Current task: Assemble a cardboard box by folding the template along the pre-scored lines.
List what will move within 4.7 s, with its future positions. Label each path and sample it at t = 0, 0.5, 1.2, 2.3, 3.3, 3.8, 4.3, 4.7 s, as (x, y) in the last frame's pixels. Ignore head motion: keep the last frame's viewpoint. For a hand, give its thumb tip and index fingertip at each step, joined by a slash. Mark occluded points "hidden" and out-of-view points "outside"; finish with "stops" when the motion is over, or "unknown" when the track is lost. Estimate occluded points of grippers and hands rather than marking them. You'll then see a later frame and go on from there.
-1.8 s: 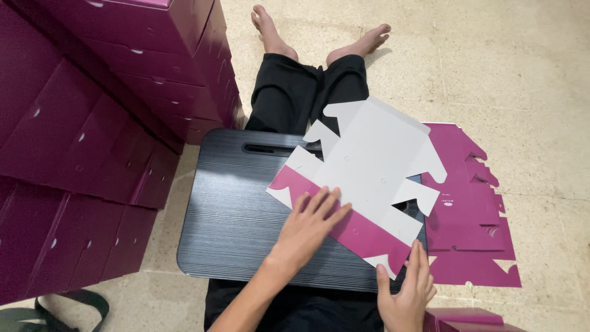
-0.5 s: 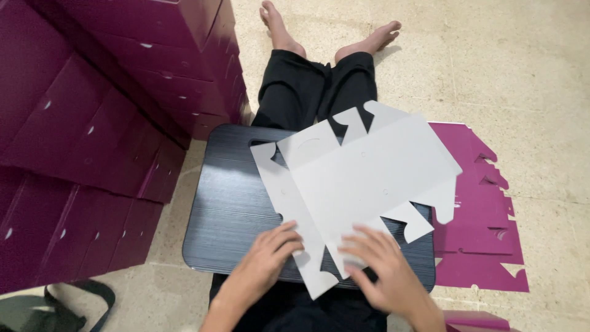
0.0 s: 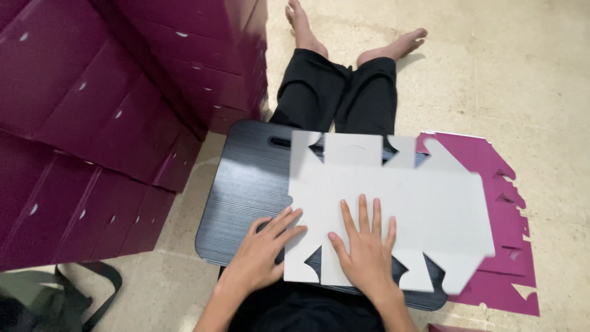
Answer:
left hand: (284, 258)/(306, 226) (279, 248)/(298, 239) (297, 218)/(303, 207) (295, 230)/(296, 209) (291, 231)/(294, 208) (293, 227)/(297, 207) (295, 227)/(301, 198) (288, 230)/(295, 185)
right hand: (331, 233)/(343, 200) (330, 227)/(345, 196) (329, 228)/(341, 196) (297, 230)/(315, 181) (302, 229)/(309, 177) (308, 229)/(310, 184) stops

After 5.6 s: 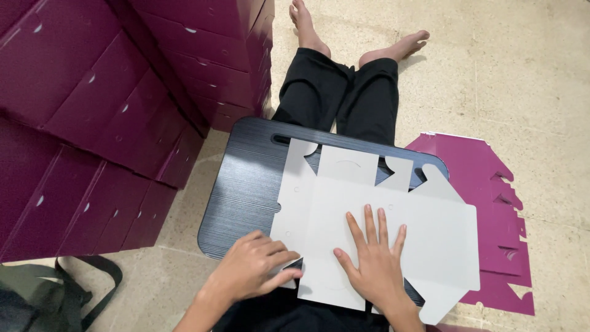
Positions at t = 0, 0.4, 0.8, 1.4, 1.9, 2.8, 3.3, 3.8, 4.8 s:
magenta and white cardboard box template: (372, 228) (372, 226) (377, 223) (380, 236) (378, 239) (376, 239) (374, 235) (374, 237) (377, 223)
left hand: (303, 273)/(297, 258) (321, 240)/(325, 221) (310, 168)/(313, 132) (292, 209)/(305, 200) (299, 217)/(303, 202) (303, 217)/(307, 196) (303, 216)/(305, 193) stops
right hand: (337, 250)/(349, 212) (337, 248)/(348, 212) (341, 245)/(353, 208) (349, 255)/(358, 218) (327, 170)/(342, 139) (291, 177)/(309, 130) (310, 178)/(325, 131) (294, 178)/(301, 121) (309, 179)/(316, 123)

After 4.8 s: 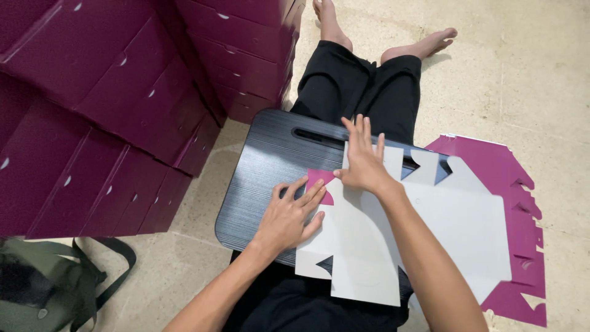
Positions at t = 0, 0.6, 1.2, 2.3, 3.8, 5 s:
magenta and white cardboard box template: (400, 226) (400, 230) (401, 230) (407, 229) (419, 203) (418, 197)
left hand: (323, 213)/(327, 190) (323, 211)/(328, 190) (326, 219)/(314, 214) (319, 285)/(335, 231) (378, 224)/(368, 225) (383, 229)/(364, 239)
right hand: (331, 177)/(342, 120) (329, 173)/(345, 125) (424, 261)/(425, 234) (426, 309)/(417, 283) (428, 257)/(439, 239) (412, 249)/(404, 227)

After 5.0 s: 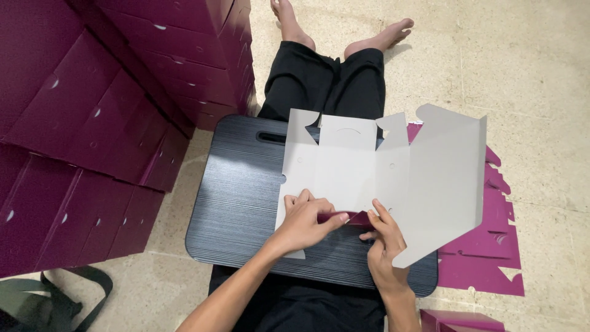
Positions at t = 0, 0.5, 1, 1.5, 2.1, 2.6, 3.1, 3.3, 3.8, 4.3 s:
magenta and white cardboard box template: (380, 182) (373, 181) (371, 181) (369, 179) (367, 176) (367, 174) (369, 173) stops
left hand: (348, 217)/(333, 229) (353, 232)/(349, 222) (333, 225)/(333, 208) (273, 239)/(284, 234) (320, 224)/(317, 218) (330, 213)/(327, 205) (326, 208)/(323, 202) (336, 211)/(333, 206) (351, 219)/(351, 212) (353, 218)/(347, 222)
right hand: (381, 233)/(369, 213) (374, 238)/(354, 221) (378, 234)/(360, 222) (378, 227)/(363, 220) (370, 218)/(362, 219) (370, 216)/(358, 217) (370, 216)/(358, 221) (370, 218)/(357, 221) (367, 219)/(357, 221) (361, 225)/(358, 206)

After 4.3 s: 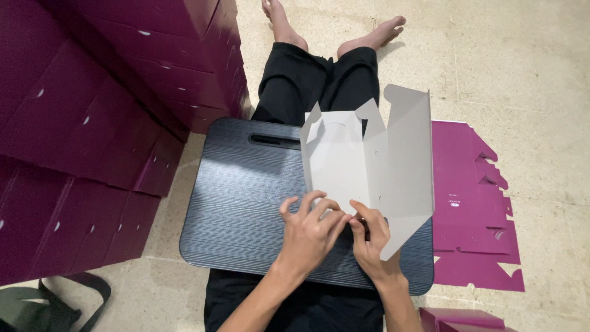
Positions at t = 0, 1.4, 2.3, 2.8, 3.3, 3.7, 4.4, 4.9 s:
magenta and white cardboard box template: (364, 169) (321, 207) (323, 195) (320, 188) (320, 172) (326, 154) (327, 150) (328, 149)
left hand: (346, 214)/(341, 218) (309, 224)/(312, 207) (289, 250)/(299, 222) (288, 239)/(290, 241) (319, 217)/(315, 220) (325, 191)/(332, 170) (328, 183)/(329, 162) (332, 183)/(330, 159)
right hand: (354, 221)/(352, 203) (385, 263)/(357, 248) (332, 275)/(332, 245) (361, 264)/(338, 241) (358, 235)/(354, 228) (369, 199)/(371, 177) (376, 188)/(377, 162) (375, 193)/(362, 164)

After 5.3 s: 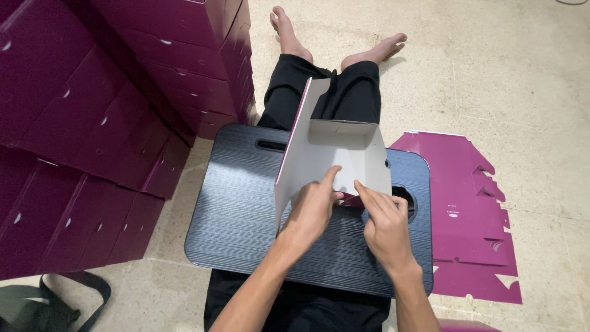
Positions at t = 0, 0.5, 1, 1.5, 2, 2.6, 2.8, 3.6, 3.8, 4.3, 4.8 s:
magenta and white cardboard box template: (332, 160) (331, 161) (338, 163) (335, 162) (345, 167) (330, 170) (329, 171) (338, 184) (337, 191) (342, 186) (342, 187)
left hand: (340, 195)/(338, 171) (345, 202)/(350, 184) (328, 206)/(337, 182) (360, 227)/(364, 213) (296, 250)/(305, 215) (311, 214)/(299, 214) (310, 211)/(297, 220) (291, 190)/(295, 169) (292, 183)/(301, 165) (301, 183)/(303, 164) (302, 182)/(305, 162)
right hand: (377, 207)/(354, 182) (379, 209)/(355, 187) (379, 207)/(357, 187) (367, 213)/(356, 202) (361, 199)/(354, 198) (349, 211)/(343, 208) (344, 215)/(338, 210) (320, 233)/(311, 219) (387, 207)/(390, 200) (382, 194)/(395, 180) (384, 189)/(400, 174)

